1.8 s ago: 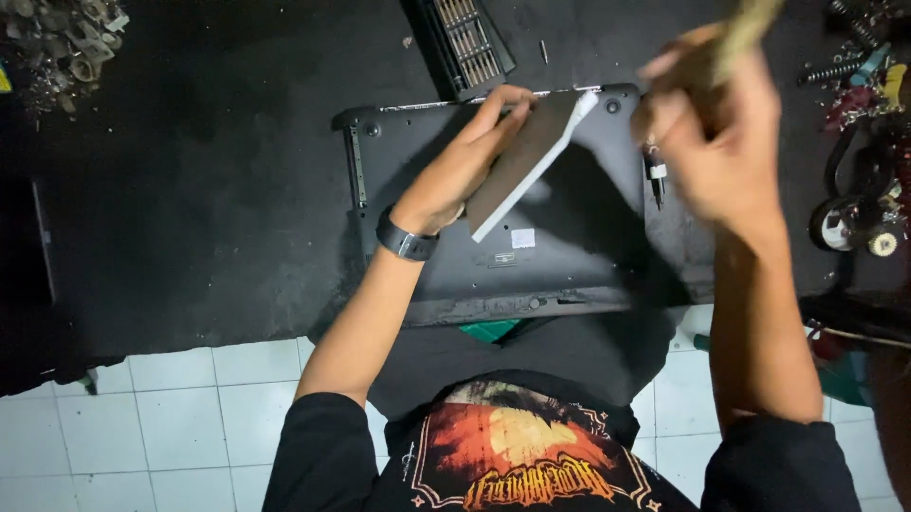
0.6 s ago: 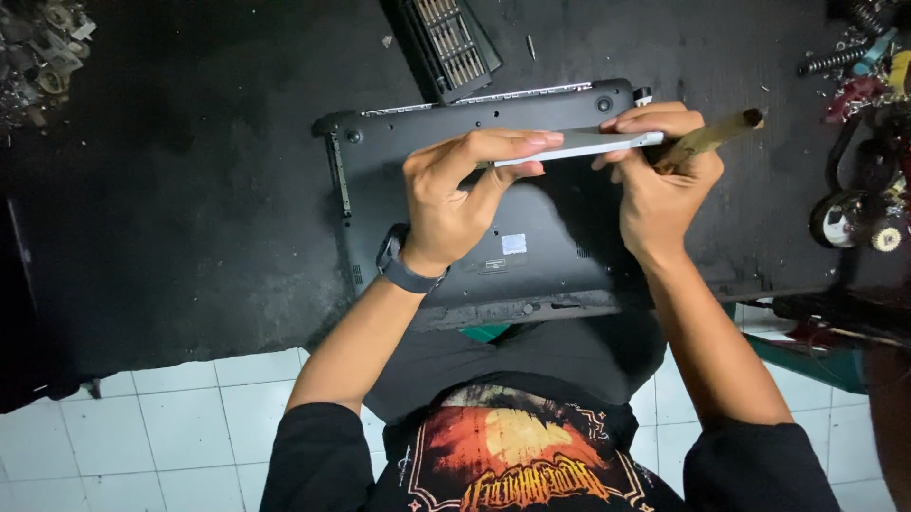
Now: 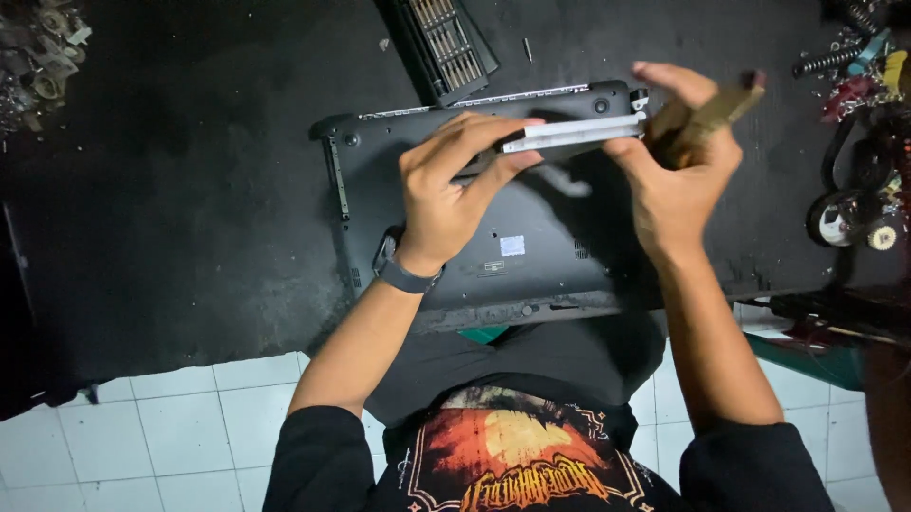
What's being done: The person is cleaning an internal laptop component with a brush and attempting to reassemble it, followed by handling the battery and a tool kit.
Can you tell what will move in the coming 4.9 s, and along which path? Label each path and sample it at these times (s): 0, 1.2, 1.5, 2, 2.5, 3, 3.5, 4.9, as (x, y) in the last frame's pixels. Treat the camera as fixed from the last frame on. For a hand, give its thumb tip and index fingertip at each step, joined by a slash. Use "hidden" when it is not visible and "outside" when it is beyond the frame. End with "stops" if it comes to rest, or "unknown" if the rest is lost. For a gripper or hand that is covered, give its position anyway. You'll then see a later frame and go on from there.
silver optical drive: (572, 134) (598, 122) (600, 108) (596, 143) (582, 147) (549, 156) (541, 129) (475, 72)
wooden-handled paintbrush: (705, 124) (790, 82) (799, 98) (811, 104) (786, 146) (701, 215) (823, 52) (664, 170)
left hand: (538, 158)/(532, 129) (546, 155)/(513, 134) (524, 140)/(517, 124) (548, 158)/(556, 139) (545, 155)/(550, 147) (545, 161)/(556, 147) (468, 100)/(482, 111) (435, 86)/(430, 53)
right hand: (616, 142)/(646, 78) (703, 74)/(701, 85) (774, 96)/(712, 53) (822, 76)/(763, 94) (707, 91)/(696, 113) (597, 142)/(615, 153) (858, 24)/(748, 54) (604, 138)/(638, 141)

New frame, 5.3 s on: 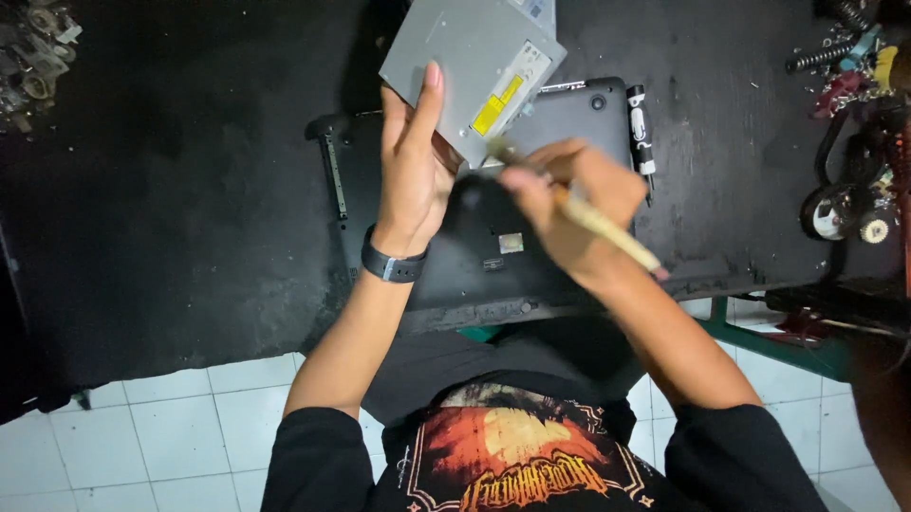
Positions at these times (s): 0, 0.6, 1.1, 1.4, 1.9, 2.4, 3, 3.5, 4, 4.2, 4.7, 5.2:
silver optical drive: (473, 71) (494, 76) (515, 70) (504, 67) (520, 57) (575, 115) (554, 119) (523, 158) (515, 154) (506, 150) (478, 119) (454, 92)
wooden-handled paintbrush: (576, 208) (544, 237) (562, 208) (620, 190) (649, 166) (596, 226) (564, 245) (744, 162) (745, 166) (734, 178) (712, 225) (655, 193)
left hand: (434, 81)/(431, 52) (452, 89)/(438, 44) (428, 102)/(446, 51) (519, 145)/(448, 50) (496, 109)/(480, 102) (527, 150)/(551, 117) (525, 142)/(535, 112) (475, 104)/(471, 70) (469, 98)/(473, 64) (458, 97)/(462, 62) (417, 76)/(418, 69) (394, 75)/(418, 40)
right hand: (507, 183)/(541, 183) (471, 235)/(502, 225) (489, 181)/(528, 185) (546, 169)/(570, 185) (599, 160)/(598, 128) (536, 188)/(583, 165) (498, 231)/(549, 196) (697, 102)/(723, 121) (680, 91)/(705, 131) (655, 101)/(676, 140) (613, 163)/(633, 186) (582, 170)/(576, 184)

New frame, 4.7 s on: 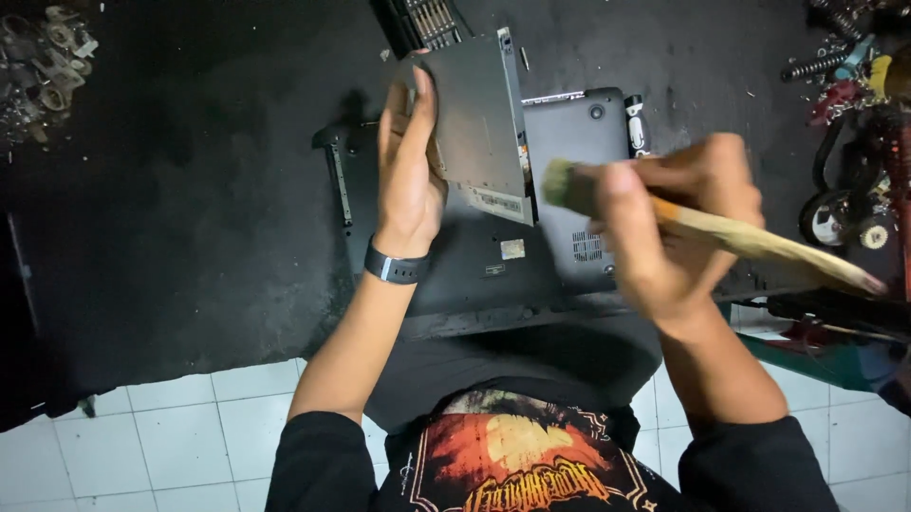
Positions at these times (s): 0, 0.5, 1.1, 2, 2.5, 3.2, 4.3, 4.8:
silver optical drive: (477, 128) (454, 102) (544, 109) (548, 148) (549, 144) (548, 133) (546, 156) (548, 182)
wooden-handled paintbrush: (705, 228) (649, 197) (700, 192) (605, 205) (612, 203) (616, 189) (694, 130) (677, 138)
left hand: (418, 87)/(418, 80) (396, 86)/(418, 52) (477, 120)/(420, 48) (527, 150)/(535, 140) (539, 153)/(543, 135) (520, 138)/(541, 124) (529, 140)/(515, 120) (544, 156)/(538, 133)
right hand: (608, 169)/(628, 190) (578, 175)/(572, 189) (616, 111)/(622, 99) (572, 138)/(581, 144) (570, 144)/(576, 140) (566, 132)/(572, 130) (610, 119)/(602, 139) (603, 136)/(610, 168)

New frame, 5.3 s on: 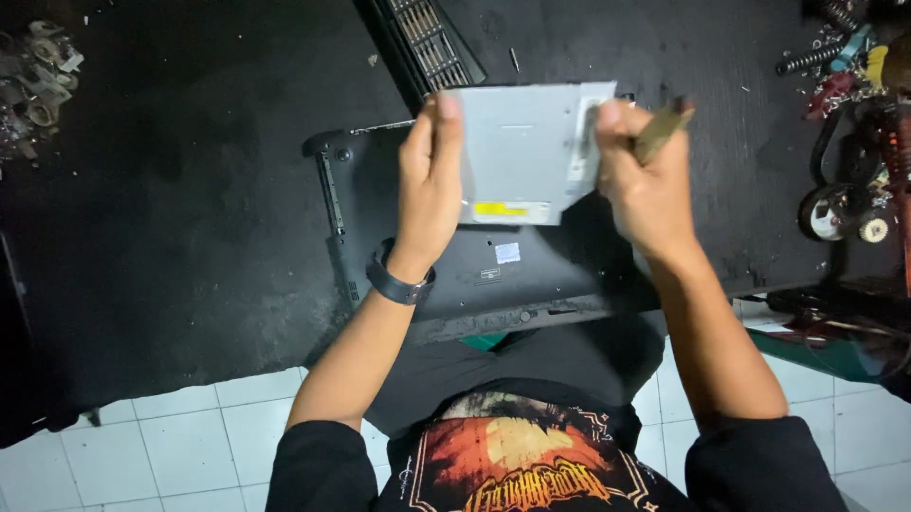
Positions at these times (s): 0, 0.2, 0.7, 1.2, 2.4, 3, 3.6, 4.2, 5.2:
silver optical drive: (530, 152) (513, 161) (517, 168) (525, 156) (510, 109) (508, 113) (527, 123) (552, 99) (476, 119)
wooden-handled paintbrush: (659, 132) (638, 164) (620, 183) (641, 140) (750, 97) (725, 94) (749, 90) (688, 213) (533, 220)
left hand: (450, 110)/(469, 124) (432, 106)/(461, 132) (439, 110)/(459, 143) (447, 105)/(475, 131) (466, 120)/(473, 84) (465, 117)/(479, 101) (503, 141)/(504, 130) (500, 139)/(503, 123) (378, 103)/(488, 78)
right hand: (600, 131)/(606, 167) (582, 149)/(599, 190) (577, 167)/(593, 202) (590, 123)/(611, 176) (723, 74)/(727, 56) (652, 82)/(680, 68) (710, 60)/(712, 79) (645, 182)/(636, 160) (488, 202)/(492, 188)

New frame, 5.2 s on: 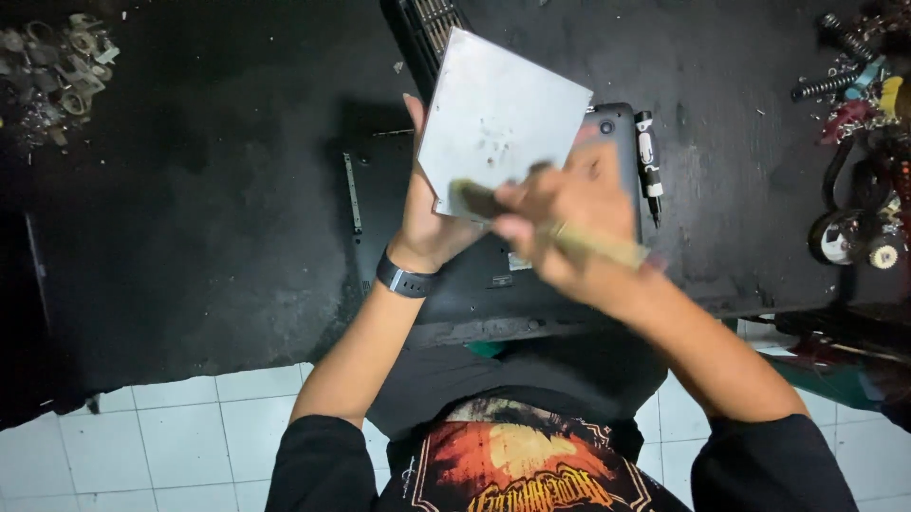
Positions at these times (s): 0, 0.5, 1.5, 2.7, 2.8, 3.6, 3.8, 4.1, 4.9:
silver optical drive: (501, 128) (507, 153) (580, 165) (570, 172) (570, 169) (630, 38) (629, 42) (642, 58) (642, 58)
wooden-handled paintbrush: (555, 228) (627, 118) (706, 140) (649, 207) (646, 202) (730, 56) (740, 37) (721, 53) (747, 124)
black and white screwdriver: (649, 165) (649, 165) (649, 165) (649, 165) (649, 165) (649, 165) (649, 165) (649, 165) (689, 165)
left hand: (408, 108)/(514, 90) (451, 117)/(539, 111) (544, 187)/(564, 140) (566, 186)/(566, 165) (566, 182)/(565, 160) (565, 176)/(570, 174) (564, 175)/(570, 170) (563, 172)/(566, 170) (568, 167)/(574, 155)
right hand: (514, 209)/(517, 195) (547, 121)/(556, 112) (604, 143)/(621, 137) (589, 182)/(613, 169) (594, 173)/(613, 168) (705, 35)/(719, 34) (698, 21)/(732, 48) (694, 40)/(713, 46) (656, 153)/(679, 156)

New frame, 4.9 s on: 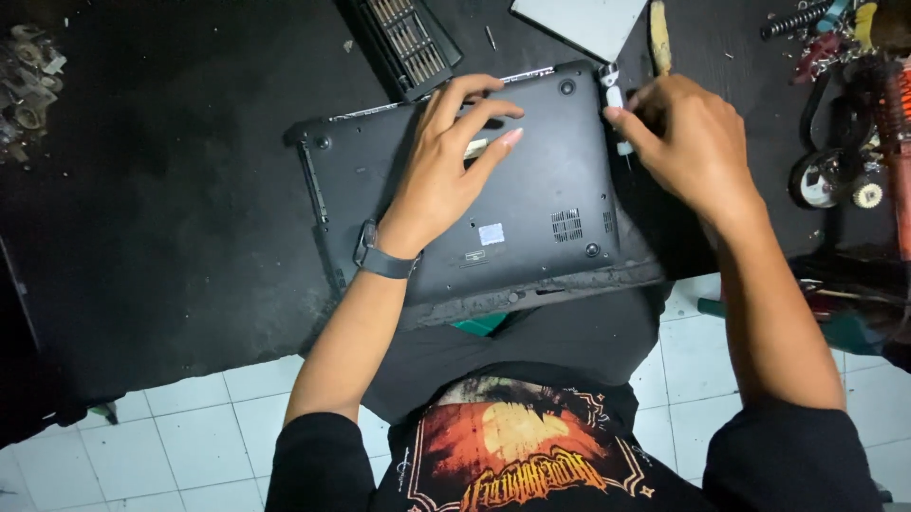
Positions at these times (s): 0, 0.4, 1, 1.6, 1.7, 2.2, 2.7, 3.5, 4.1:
black and white screwdriver: (616, 114) (687, 30) (656, 38) (655, 37) (655, 41) (656, 43) (656, 76) (607, 106) (607, 106)
screwdriver bit tray: (408, 43) (408, 43) (408, 43) (408, 43) (408, 43) (408, 43) (408, 43) (394, 26) (463, 149)
small metal screwdriver bit: (490, 37) (490, 37) (490, 37) (490, 37) (490, 37) (490, 37) (490, 37) (510, 75) (539, 130)
left hand: (513, 132)/(519, 119) (487, 140)/(490, 118) (397, 187)/(362, 133) (397, 185)/(361, 132) (398, 186)/(362, 133) (395, 186)/(359, 134) (397, 189)/(357, 135) (415, 25)/outside (443, 169)/(434, 94)
right hand: (613, 110)/(639, 111) (646, 29)/outside (587, 56)/outside (582, 60)/(687, 1) (596, 61)/(685, 4) (597, 54)/outside (632, 106)/(662, 22) (495, 32)/(514, 24) (556, 124)/(549, 127)

